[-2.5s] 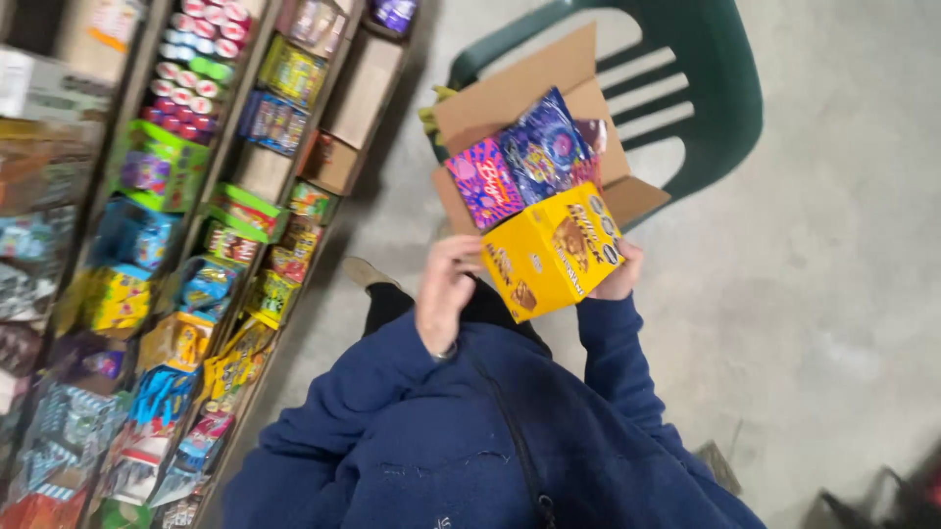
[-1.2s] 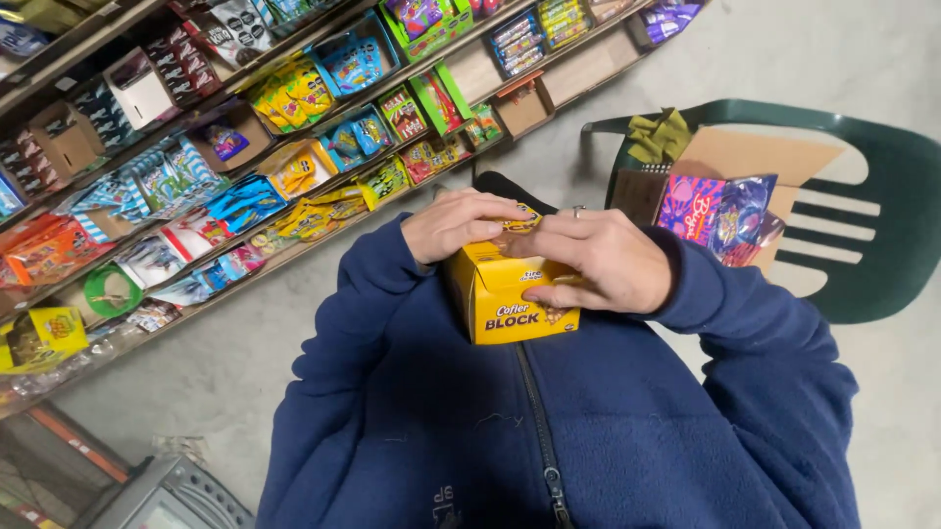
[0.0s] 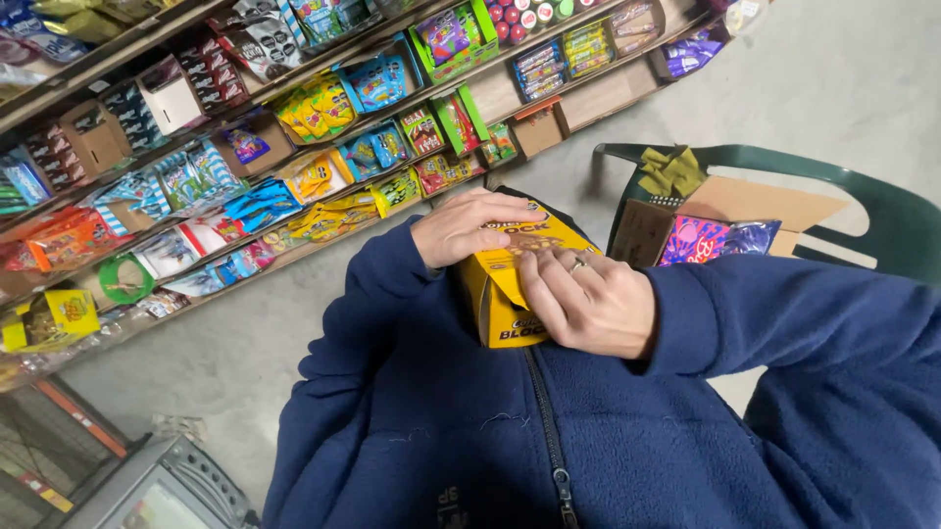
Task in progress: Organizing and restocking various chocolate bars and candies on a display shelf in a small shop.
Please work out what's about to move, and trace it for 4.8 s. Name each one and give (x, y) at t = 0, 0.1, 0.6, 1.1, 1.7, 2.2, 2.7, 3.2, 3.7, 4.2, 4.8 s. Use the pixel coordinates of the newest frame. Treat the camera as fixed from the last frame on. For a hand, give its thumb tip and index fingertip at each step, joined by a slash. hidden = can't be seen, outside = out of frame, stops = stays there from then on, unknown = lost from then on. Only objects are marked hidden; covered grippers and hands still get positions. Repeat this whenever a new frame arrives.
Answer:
yellow Cofler Block box: (522, 279) (516, 281) (501, 264) (506, 258) (522, 294) (523, 289) (539, 299) (540, 241) (533, 216) (543, 204) (517, 216)
left hand: (505, 241)/(534, 219) (500, 244)/(531, 220) (451, 200)/(485, 178) (441, 199)/(504, 166) (489, 214)/(512, 193) (450, 265)/(547, 188) (462, 286)/(552, 203) (446, 263)/(500, 141) (459, 240)/(474, 142) (470, 262)/(486, 171) (456, 266)/(482, 187)
right hand: (548, 288)/(531, 246) (554, 289)/(530, 250) (525, 281)/(522, 278) (527, 339)/(508, 313) (551, 364)/(538, 349) (547, 348)/(532, 325) (575, 368)/(564, 348) (595, 280)/(614, 234) (594, 275)/(617, 165) (593, 272)/(674, 190) (599, 269)/(648, 196)

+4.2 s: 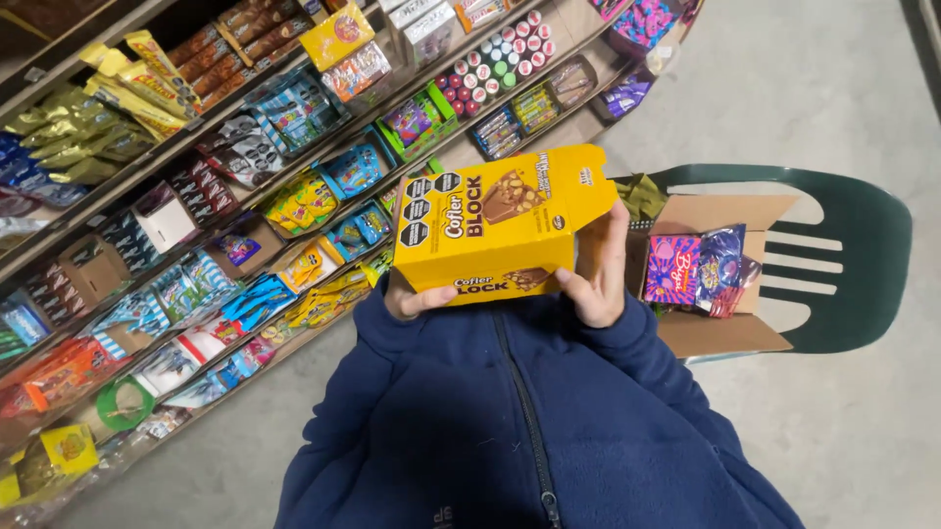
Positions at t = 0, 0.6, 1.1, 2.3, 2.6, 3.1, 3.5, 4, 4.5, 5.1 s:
yellow Cofler Block box: (497, 228) (479, 244) (478, 273) (469, 286) (460, 277) (461, 281) (486, 287) (381, 194) (381, 179) (362, 160)
small yellow chocolate bar: hidden hidden hidden (592, 278) (516, 335) (531, 321) (533, 308) (419, 194) (416, 175) (412, 149)
left hand: (446, 294)/(443, 213) (435, 301)/(443, 228) (401, 292)/(435, 256) (391, 282)/(441, 251) (386, 278)/(436, 245) (406, 280)/(440, 257) (445, 275)/(468, 274) (381, 206)/(399, 198) (356, 211)/(371, 209) (420, 169)/(403, 157)
right hand: (553, 275)/(601, 192) (556, 270)/(580, 200) (550, 266)/(565, 259) (620, 285)/(584, 247) (483, 365)/(490, 298) (503, 345)/(507, 282) (515, 326)/(509, 239) (420, 211)/(391, 163) (405, 183)/(385, 140) (416, 164)/(412, 141)

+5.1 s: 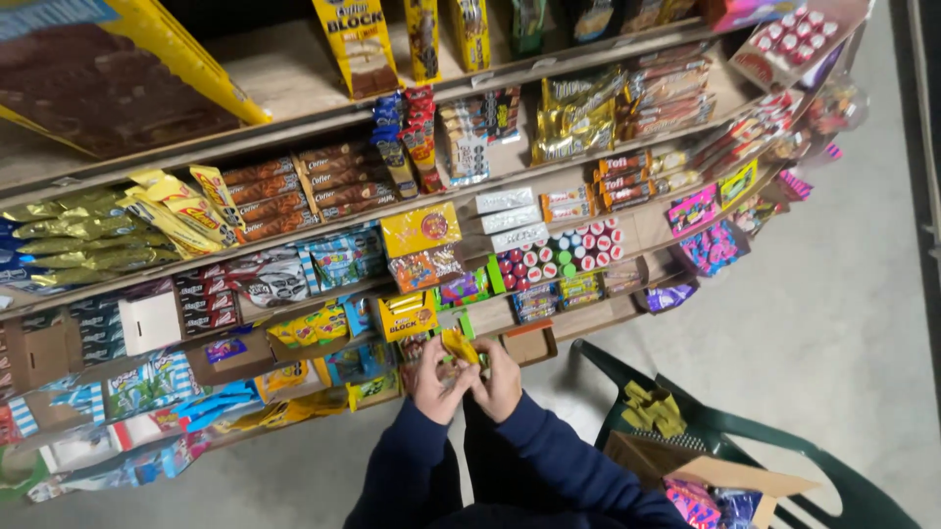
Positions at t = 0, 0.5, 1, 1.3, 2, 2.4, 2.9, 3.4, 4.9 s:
small yellow chocolate bar: (466, 348) (506, 121) (458, 15) (464, 1) (446, 15) (508, 25) (504, 8) (481, 24) (450, 28)
small yellow chocolate bar: (453, 347) (357, 241) outside outside outside stops
left hand: (465, 364)/(450, 339) (380, 235)/(353, 204) outside outside stops
right hand: (465, 366)/(470, 340) (496, 130)/(510, 92) (445, 26)/outside (449, 11)/outside (445, 30)/(450, 0) (457, 23)/(460, 29) outside (481, 21)/outside (465, 3)/(462, 1)

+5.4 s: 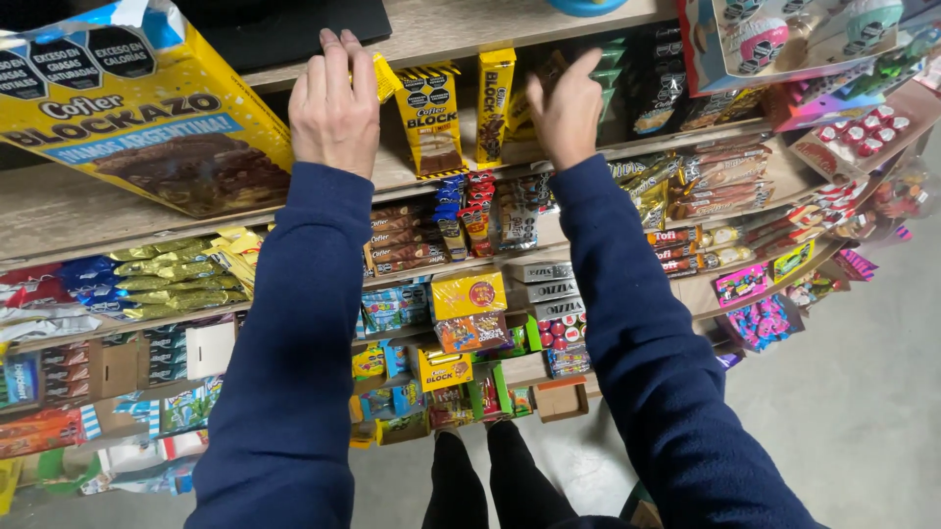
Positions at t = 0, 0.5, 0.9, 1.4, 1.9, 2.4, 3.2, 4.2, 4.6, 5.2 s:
small yellow chocolate bar: (532, 94) (521, 114) (526, 114) (534, 121) stops
small yellow chocolate bar: (382, 78) (386, 79) (386, 79) (384, 78) (382, 77) (382, 75) (384, 73) (492, 295) (557, 281) (522, 147)
long yellow Cofler Block bar: (494, 107) (494, 107) (494, 107) (494, 107) (489, 105) (488, 107) (484, 106) (475, 123) stops
left hand: (345, 66)/(340, 37) (344, 61)/(342, 39) (344, 62)/(342, 39) (344, 64)/(341, 38) (344, 66)/(341, 38) (342, 66)/(341, 39) (348, 65)/(348, 51) (469, 270)/(494, 268) (482, 290)/(482, 210) (388, 74)/(398, 70)
right hand: (535, 72)/(575, 58) (545, 94)/(536, 87) (547, 107)/(536, 101) (515, 133)/(526, 106) (487, 131)/(499, 111) (488, 78)/(492, 61) (477, 97)/(486, 66) (519, 328)/(523, 293) (562, 314)/(569, 281) (549, 147)/(543, 133)

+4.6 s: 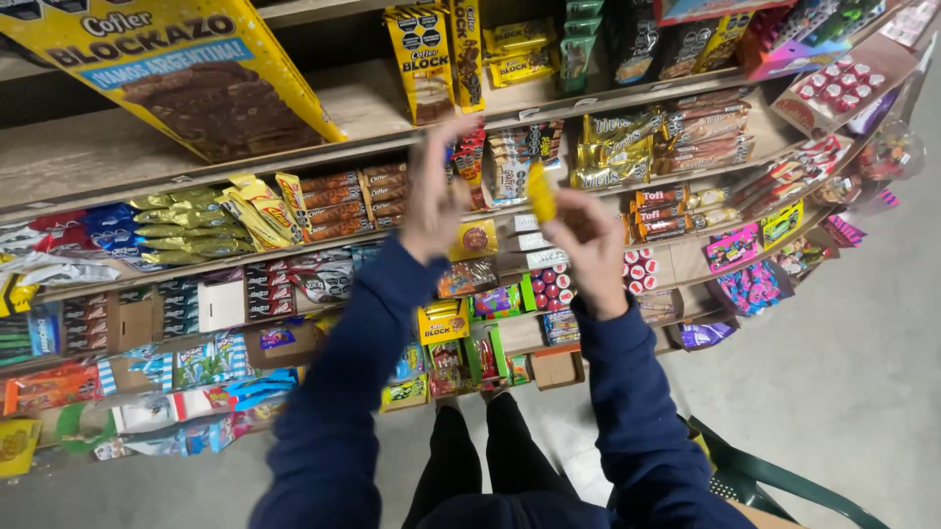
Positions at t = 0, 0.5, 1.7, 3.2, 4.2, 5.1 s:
small yellow chocolate bar: (540, 193) (511, 84) hidden hidden (537, 87) hidden
small yellow chocolate bar: hidden hidden hidden (469, 344) (560, 280) (522, 70)
left hand: (465, 180)/(467, 116) (383, 6)/(393, 1) (390, 184)/(379, 195) (458, 360)/(469, 327) (584, 306)/(571, 273) (497, 62)/(498, 54)
right hand: (544, 225)/(551, 195) (536, 82)/(529, 67) (494, 322)/(504, 329) (492, 346)/(480, 330) (562, 313)/(575, 290) (575, 319)/(573, 298)

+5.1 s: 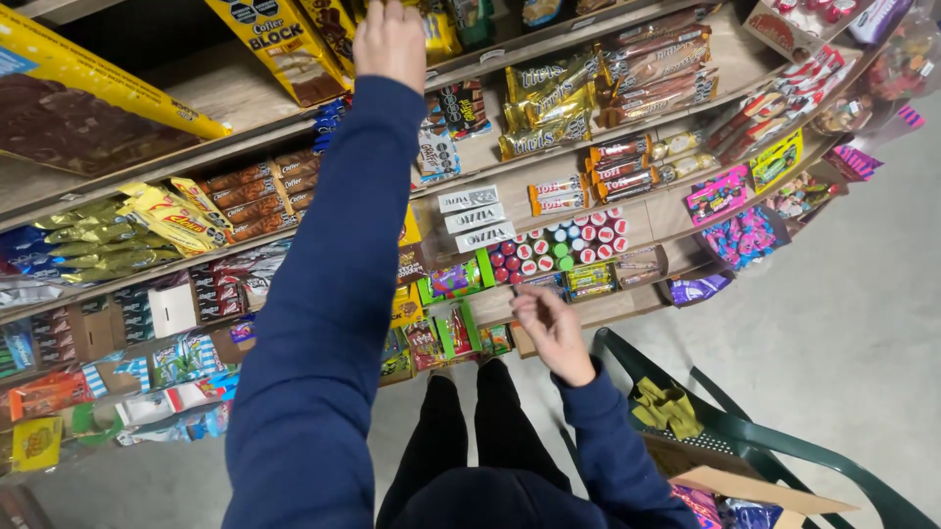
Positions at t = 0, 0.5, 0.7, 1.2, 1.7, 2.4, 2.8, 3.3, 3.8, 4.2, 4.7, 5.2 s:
small yellow chocolate bar: hidden hidden hidden hidden hidden hidden (458, 346) (469, 323) (464, 313) (489, 314) (433, 13) hidden
right hand: (521, 312)/(520, 288) (512, 347)/(512, 328) (510, 353)/(511, 339) (480, 368)/(486, 357) (481, 360)/(492, 355) (486, 353)/(489, 343) (473, 352)/(477, 319) (481, 338)/(505, 298) (477, 348)/(485, 311) (496, 330)/(497, 304) (507, 334)/(503, 317) (504, 346)/(502, 333)

